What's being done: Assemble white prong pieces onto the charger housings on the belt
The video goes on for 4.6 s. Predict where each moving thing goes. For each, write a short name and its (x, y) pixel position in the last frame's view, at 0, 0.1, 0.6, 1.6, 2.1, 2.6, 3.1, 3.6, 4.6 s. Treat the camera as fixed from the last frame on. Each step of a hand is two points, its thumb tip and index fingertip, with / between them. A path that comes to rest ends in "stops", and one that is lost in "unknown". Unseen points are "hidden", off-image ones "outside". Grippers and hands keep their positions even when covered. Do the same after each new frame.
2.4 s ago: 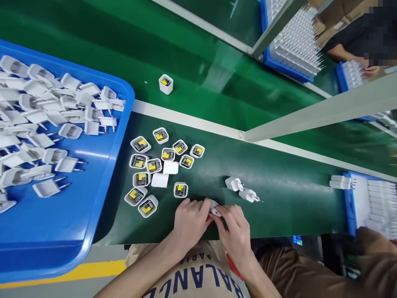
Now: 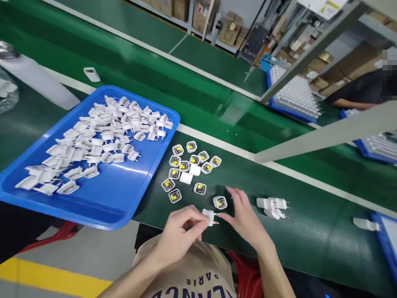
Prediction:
white charger housing: (220, 202) (220, 202) (224, 205) (221, 208) (229, 207) hidden hidden hidden hidden
white prong piece: (209, 218) (223, 226) (241, 209) (226, 209) (233, 208) hidden hidden hidden hidden
white prong piece: hidden hidden hidden hidden hidden hidden hidden (162, 192) (229, 199)
white prong piece: hidden hidden hidden hidden hidden hidden hidden (156, 195) (210, 204)
white prong piece: hidden hidden hidden hidden hidden hidden (143, 167) (130, 186) (130, 186)
left hand: (205, 221)/(205, 227) (221, 228)/(222, 234) (223, 207)/(225, 198) (222, 209)/(221, 211) (227, 210)/(226, 212) (155, 167)/(152, 160) (141, 168)/(138, 161) (162, 195)/(161, 188) (204, 198)/(208, 185)
right hand: (222, 212)/(225, 195) (223, 225)/(227, 203) (237, 211)/(238, 203) (226, 210)/(224, 212) (233, 208)/(236, 208) (247, 202)/(252, 194) (239, 200)/(240, 194) (240, 202)/(238, 200) (227, 202)/(224, 194)

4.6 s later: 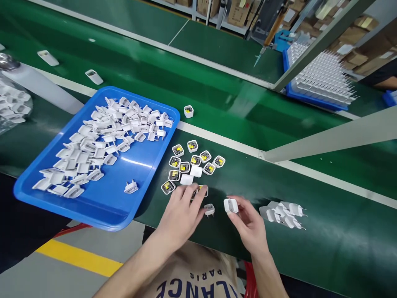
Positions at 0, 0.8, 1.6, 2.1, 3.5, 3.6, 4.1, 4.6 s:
white charger housing: (202, 190) (222, 204) (227, 204) (228, 205) (229, 198) (247, 191) (256, 192) (256, 192)
white prong piece: (231, 205) (228, 202) (230, 203) (233, 204) (233, 199) (251, 192) (263, 194) (263, 194)
white charger housing: (94, 77) (94, 77) (94, 77) (94, 77) (94, 77) (94, 77) (94, 77) (153, 96)
left hand: (203, 203)/(208, 189) (218, 204)/(223, 196) (222, 205)/(225, 198) (223, 203)/(223, 203) (229, 207)/(232, 192) (230, 211)/(229, 191) (213, 219)/(215, 212) unknown
right hand: (228, 209)/(226, 199) (230, 205)/(228, 198) (232, 204)/(226, 199) (232, 202)/(229, 200) (238, 202)/(234, 200) (253, 198)/(253, 196) (250, 136)/(255, 129) (182, 114)/(178, 107)

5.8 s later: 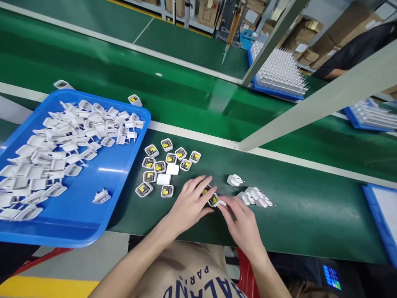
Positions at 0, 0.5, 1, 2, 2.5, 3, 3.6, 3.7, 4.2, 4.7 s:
white prong piece: (221, 203) (207, 203) (208, 203) (264, 196) hidden hidden hidden hidden hidden hidden
white prong piece: (102, 197) (102, 197) (102, 197) (102, 197) (101, 198) (200, 213) (209, 204) (209, 206) stops
white charger housing: (205, 191) hidden hidden hidden (198, 201) (198, 201) (205, 202) stops
white charger housing: (213, 200) (198, 201) (196, 201) (263, 198) hidden hidden hidden hidden hidden hidden
left hand: (209, 205)/(217, 190) (204, 203)/(204, 199) (206, 204)/(202, 200) (259, 209)/(258, 188) (119, 199)/(119, 190) (188, 228)/(194, 217) (206, 204)/(206, 196) (205, 205)/(207, 197) (203, 203)/(207, 200) (205, 202)/(206, 198)
right hand: (221, 203)/(218, 199) (211, 204)/(204, 198) (205, 203)/(201, 201) (284, 209)/(306, 193) (220, 188)/(231, 174) (231, 203)/(227, 191) (208, 203)/(207, 199) (208, 202)/(206, 201) stops

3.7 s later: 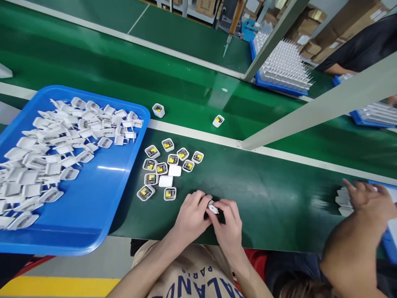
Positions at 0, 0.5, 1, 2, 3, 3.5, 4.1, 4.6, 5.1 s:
white prong piece: (213, 208) (214, 209) (215, 209) (216, 206) (268, 196) stops
white charger housing: (209, 206) (210, 207) (209, 207) (212, 206) (261, 194) stops
white charger housing: (218, 121) (218, 121) (218, 121) (218, 121) (218, 121) (212, 168) (208, 199) stops
left hand: (208, 207)/(211, 199) (207, 205)/(211, 201) (209, 204)/(210, 200) (213, 205)/(213, 202) (256, 191)/(262, 182) (236, 153)/(239, 150) (56, 195)/(51, 182) (62, 180)/(50, 177) (62, 178)/(51, 174)
right hand: (213, 205)/(211, 204) (211, 206)/(212, 207) (211, 205)/(212, 207) (212, 206)/(216, 209) (311, 169)/(316, 155) unknown

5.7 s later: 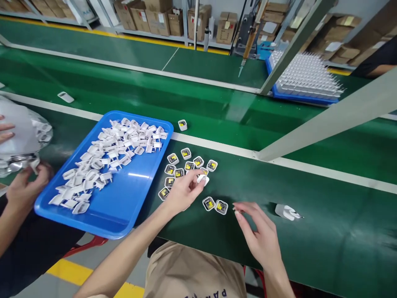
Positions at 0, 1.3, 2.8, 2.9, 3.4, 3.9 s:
white charger housing: (221, 207) (221, 207) (229, 215) (229, 214) (229, 215) (281, 210)
white charger housing: (208, 204) (228, 210) hidden hidden hidden hidden
white prong piece: (202, 180) (243, 218) (234, 216) (233, 215) (232, 215) hidden
white charger housing: (182, 125) (182, 125) (182, 125) (182, 125) (182, 125) (249, 140)
left hand: (203, 181)/(204, 176) (230, 212)/(227, 203) (224, 208)/(224, 209) (224, 207)/(224, 208) (224, 208)/(224, 207) (196, 208)/(208, 200)
right hand: (238, 211)/(233, 206) (238, 213)/(239, 211) (230, 206)/(228, 207) (229, 206)/(228, 207) (231, 205)/(228, 210) (252, 153)/(259, 144)

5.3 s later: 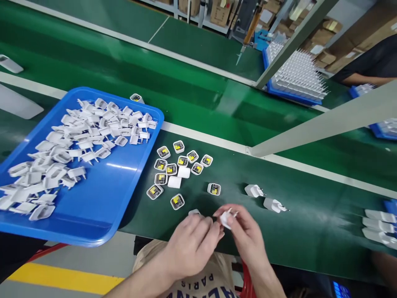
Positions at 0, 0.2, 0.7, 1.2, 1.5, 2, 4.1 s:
white prong piece: (226, 219) (247, 199) (221, 193) (221, 192) (221, 192) (229, 186) hidden
white charger housing: (214, 190) (216, 185) (218, 192) (218, 190) (219, 190) (223, 186) hidden
left hand: (215, 229)/(220, 219) (210, 194)/(223, 183) (214, 193)/(217, 191) (211, 193)/(216, 192) (210, 192)/(216, 192) (195, 220)/(194, 202) unknown
right hand: (227, 214)/(222, 206) (245, 201)/(245, 196) (226, 193)/(222, 192) (223, 192)/(220, 192) (223, 191)/(219, 193) (231, 186)/(230, 187) (244, 141)/(249, 132)

